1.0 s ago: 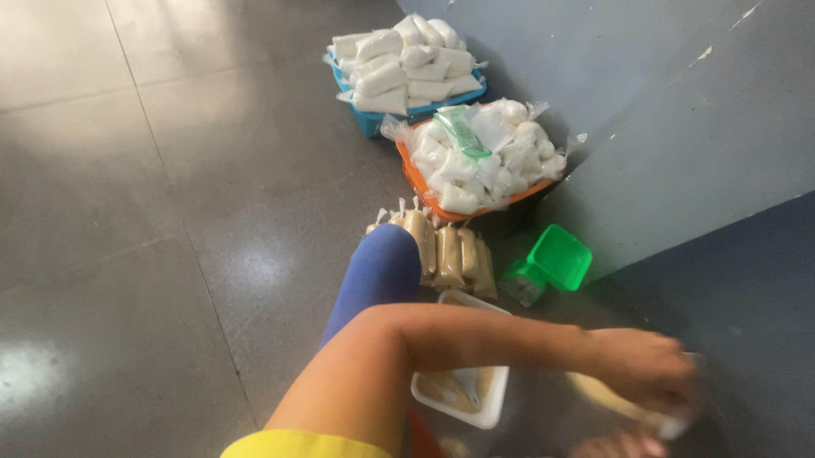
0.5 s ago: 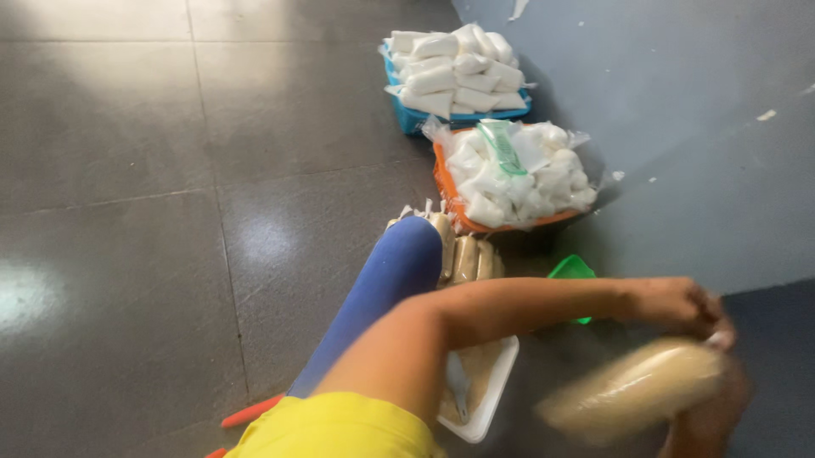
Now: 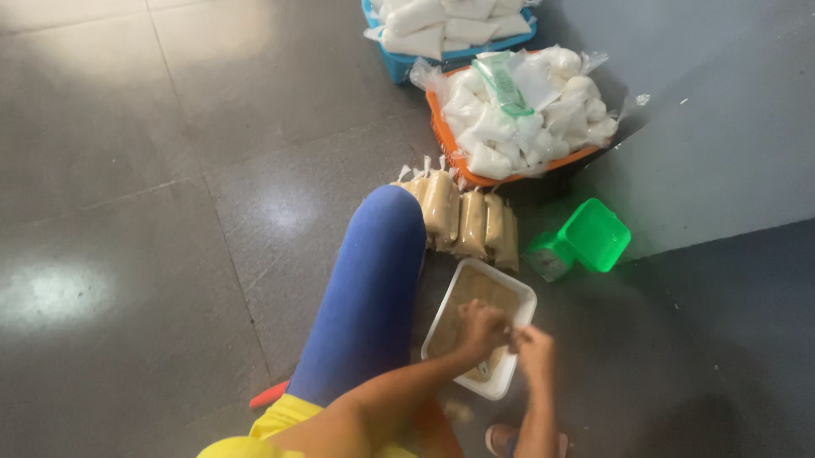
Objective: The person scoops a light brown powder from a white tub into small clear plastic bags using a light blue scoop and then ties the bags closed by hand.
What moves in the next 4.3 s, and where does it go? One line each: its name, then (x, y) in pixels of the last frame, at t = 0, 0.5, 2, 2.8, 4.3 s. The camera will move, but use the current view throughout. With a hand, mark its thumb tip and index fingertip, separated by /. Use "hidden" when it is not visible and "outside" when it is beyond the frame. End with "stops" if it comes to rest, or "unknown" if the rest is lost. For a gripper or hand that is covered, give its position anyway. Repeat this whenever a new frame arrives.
clear plastic bag of light brown powder: (490, 336) (483, 359) (480, 365) (467, 370) (472, 357)
left hand: (510, 337)/(508, 329) (495, 373)/(496, 367) (487, 356)/(486, 356) (463, 370)/(458, 367) (466, 363)/(465, 363)
right hand: (516, 333)/(512, 330) (500, 363)/(495, 366) (489, 358)/(490, 362) (468, 364)/(463, 361) (475, 367)/(468, 368)

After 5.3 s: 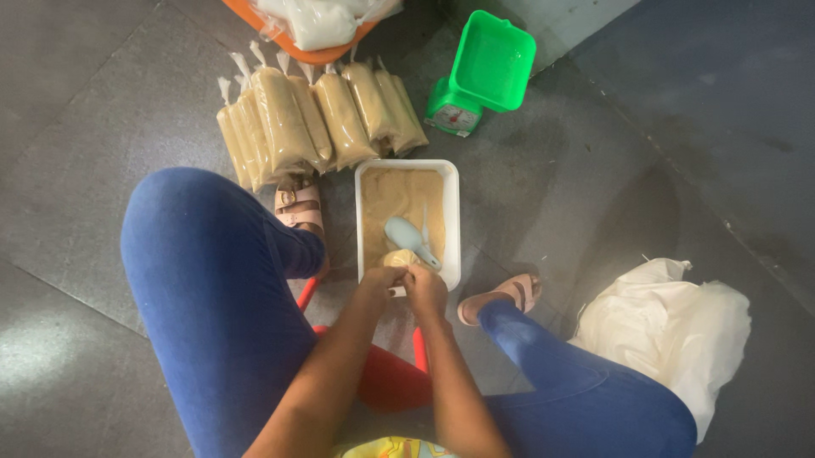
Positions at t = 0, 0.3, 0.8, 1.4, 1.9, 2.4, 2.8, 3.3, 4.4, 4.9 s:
clear plastic bag of light brown powder: (401, 261) (401, 259) (396, 258) (395, 266) (395, 259) (398, 260) (393, 258) (407, 235) (321, 94) (321, 94)
left hand: (405, 266)/(409, 269) (407, 261)/(410, 264) (405, 258)/(406, 266) (398, 284)/(393, 290) (406, 285)/(407, 281) (406, 287)/(407, 281) (419, 298)/(407, 282) (405, 256)/(396, 203) unknown
right hand: (407, 273)/(407, 272) (406, 274)/(408, 280) (399, 273)/(402, 279) (406, 273)/(400, 286) (406, 269)/(394, 273) (406, 266)/(398, 270) (401, 268)/(390, 269) (419, 247)/(420, 259) (499, 252)/(501, 247) (490, 297)/(491, 296)

